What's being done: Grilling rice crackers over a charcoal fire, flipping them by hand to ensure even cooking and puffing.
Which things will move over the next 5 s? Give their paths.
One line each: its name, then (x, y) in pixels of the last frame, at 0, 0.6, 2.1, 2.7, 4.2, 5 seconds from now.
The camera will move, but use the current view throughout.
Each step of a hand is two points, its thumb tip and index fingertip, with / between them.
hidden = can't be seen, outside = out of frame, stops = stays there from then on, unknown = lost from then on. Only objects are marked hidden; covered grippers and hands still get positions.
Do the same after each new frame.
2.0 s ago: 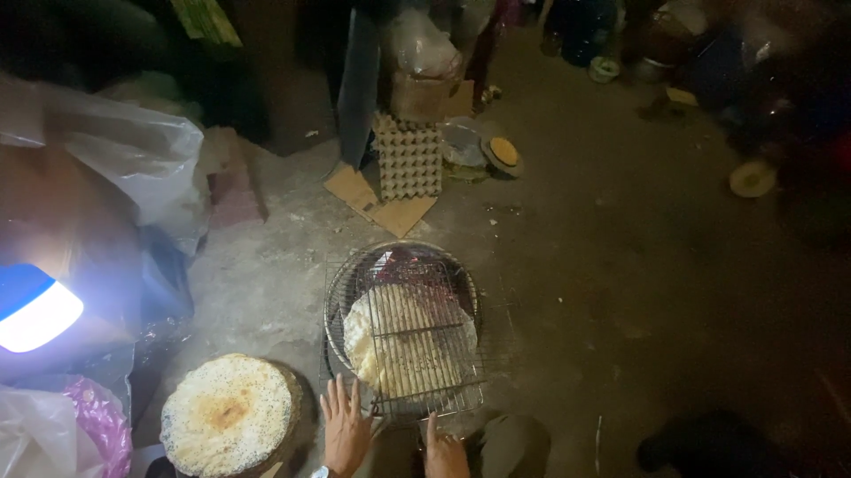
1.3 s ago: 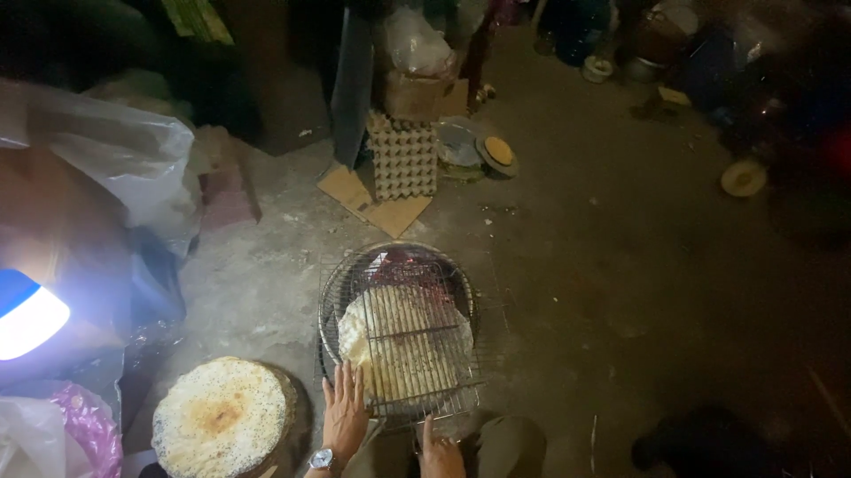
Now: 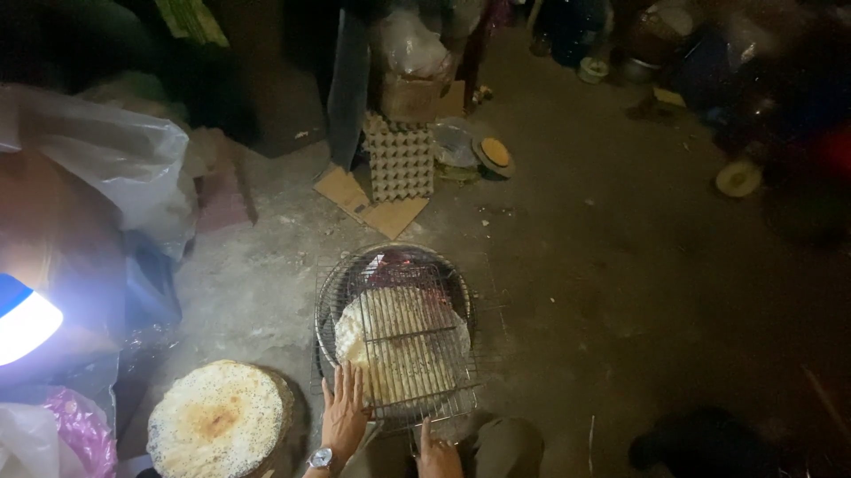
round white rice cracker: (400, 345) (399, 342) (387, 341) stops
left hand: (364, 408)/(358, 367) (361, 386)/(374, 354) (347, 381)/(337, 357) (334, 405)/(328, 400) (367, 398)/(366, 357) (363, 393)/(368, 356)
right hand: (421, 454)/(428, 417) (431, 427)/(441, 390) (443, 439)/(442, 419) (441, 442)/(440, 406) (437, 451)/(439, 411) (439, 449)/(438, 412)

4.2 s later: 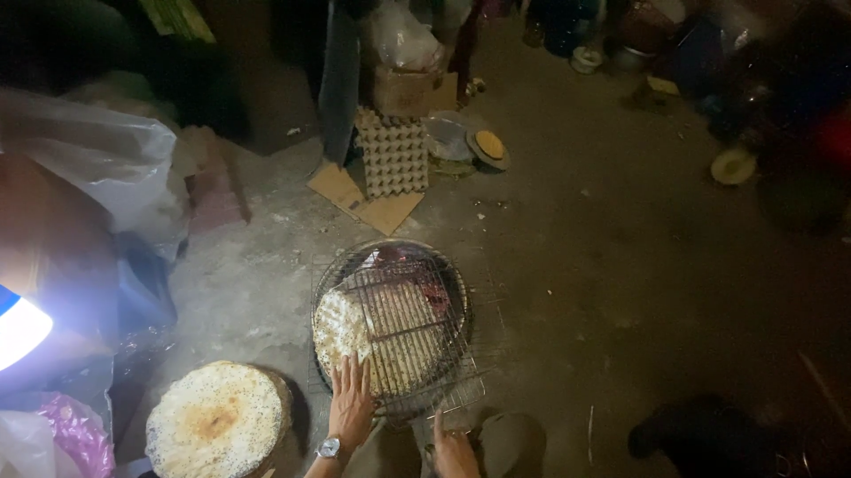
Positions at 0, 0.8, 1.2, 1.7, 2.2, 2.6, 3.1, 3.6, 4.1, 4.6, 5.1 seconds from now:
round white rice cracker: (379, 340) (379, 340) (381, 339) (409, 306) (386, 335) (390, 337) stops
rectangular wire grill rack: (412, 331) (413, 330) (414, 329) (432, 270) (409, 277) (408, 325) (409, 331) stops
left hand: (367, 397)/(365, 357) (363, 392)/(367, 355) (369, 393)/(368, 360) (374, 330)/(375, 316) (366, 382)/(351, 359) (341, 372)/(352, 383) (340, 390)/(357, 393) (340, 402)/(340, 399) (343, 414)/(341, 384) (346, 421)/(340, 382) (355, 421)/(340, 379)
right hand: (439, 448)/(440, 407) (441, 445)/(439, 409) (435, 445)/(442, 406) (476, 293)/(486, 254) (446, 304)/(448, 262) (421, 436)/(420, 403) (419, 443)/(420, 413) (418, 449)/(420, 416) stops

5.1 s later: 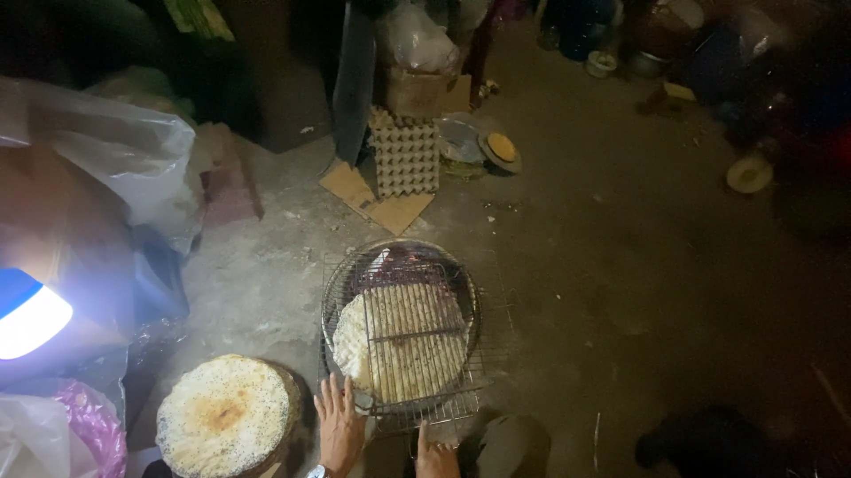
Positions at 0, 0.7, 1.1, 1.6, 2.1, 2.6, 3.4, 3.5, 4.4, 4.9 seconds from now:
round white rice cracker: (399, 343) (399, 343) (399, 343) (399, 343) (399, 343) (409, 325) (374, 335) stops
rectangular wire grill rack: (418, 336) (418, 337) (418, 338) (418, 338) (416, 337) (429, 314) (417, 297) (416, 316) (420, 332) (418, 330)
left hand: (361, 420)/(347, 378) (370, 411)/(351, 371) (372, 409)/(352, 372) (372, 409)/(353, 369) (362, 408)/(350, 364) (394, 349)/(403, 331) (320, 336)/(318, 343) (319, 336)/(319, 344) (316, 423)/(307, 419) (318, 430)/(314, 428)
right hand: (420, 454)/(424, 421) (418, 455)/(425, 420) (420, 453)/(425, 420) (422, 452)/(425, 421) (408, 460)/(424, 420) (457, 372)/(469, 329) (459, 370)/(466, 322) (442, 417)/(452, 368) (424, 453)/(437, 413) (423, 451)/(436, 412)

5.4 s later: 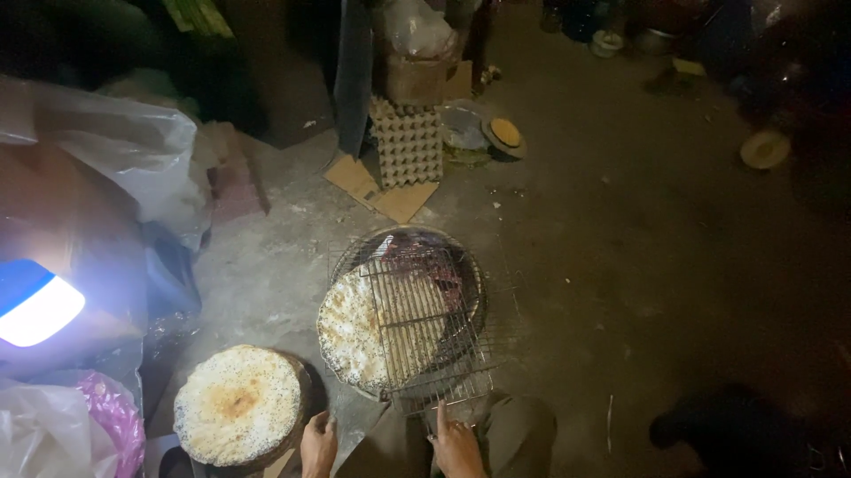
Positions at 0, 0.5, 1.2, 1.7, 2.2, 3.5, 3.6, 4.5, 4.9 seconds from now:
round white rice cracker: (380, 328) (380, 328) (380, 328) (380, 328) (380, 328) (388, 304) (413, 306) (385, 335) (386, 335)
rectangular wire grill rack: (424, 320) (424, 322) (422, 325) (423, 327) (422, 326) (434, 281) (443, 264) (420, 323) (424, 324)
left hand: (333, 420)/(327, 418) (354, 420)/(333, 389) (358, 398)/(363, 352) (357, 393)/(362, 351) (357, 392)/(363, 349) (373, 334)/(384, 322) (372, 347)/(384, 330) (343, 368)/(341, 373) (344, 386)/(333, 384)
right hand: (431, 438)/(444, 399) (435, 439)/(442, 401) (436, 438)/(436, 407) (440, 438)/(438, 408) (442, 436)/(438, 408) (473, 336)/(484, 297) (477, 298)/(490, 262) (433, 432)/(431, 408) (438, 433)/(438, 404)

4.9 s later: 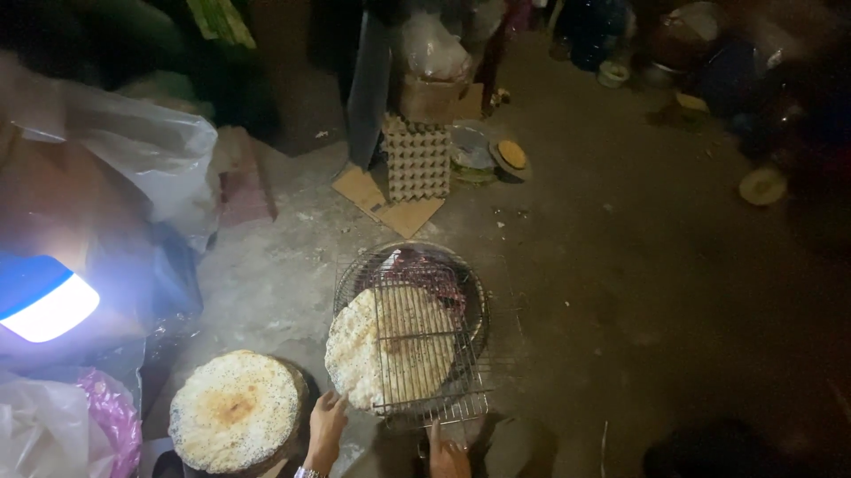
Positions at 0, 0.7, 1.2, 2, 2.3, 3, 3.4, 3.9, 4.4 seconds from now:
left hand: (345, 396)/(333, 394) (351, 426)/(336, 406) (363, 433)/(351, 402) (364, 431)/(364, 385) (372, 425)/(365, 381) (381, 420)/(363, 375) (368, 422)/(362, 374) (382, 420)/(362, 374) (366, 417)/(361, 373)
right hand: (436, 449)/(437, 420) (434, 455)/(433, 421) (433, 455)/(434, 421) (428, 458)/(432, 423) (429, 455)/(431, 423) (428, 456)/(430, 426) (424, 458)/(430, 424) stops

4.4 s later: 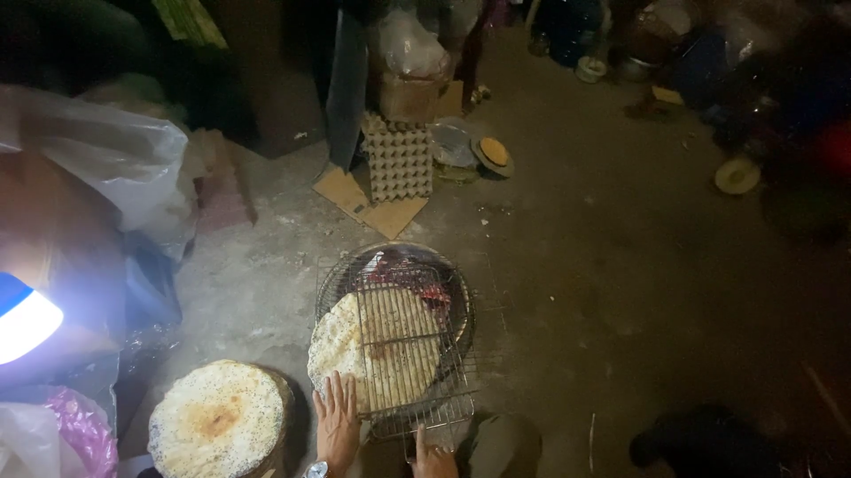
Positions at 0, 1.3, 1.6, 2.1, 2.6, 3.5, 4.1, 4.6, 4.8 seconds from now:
round white rice cracker: (374, 351) (374, 351) (374, 351) (376, 330) (413, 338) (398, 336) stops
rectangular wire grill rack: (408, 340) (407, 339) (407, 339) (408, 316) (434, 259) (419, 333) stops
left hand: (356, 419)/(350, 376) (348, 416)/(351, 371) (350, 414)/(352, 371) (362, 376)/(370, 347) (361, 328)/(353, 330) (326, 369)/(329, 366) (351, 409)/(357, 409) (360, 395)/(363, 396) (359, 393)/(362, 394)
right hand: (411, 460)/(421, 424) (414, 455)/(422, 422) (416, 451)/(420, 421) (427, 416)/(439, 375) (467, 271)/(479, 237) (439, 450)/(437, 419) stops

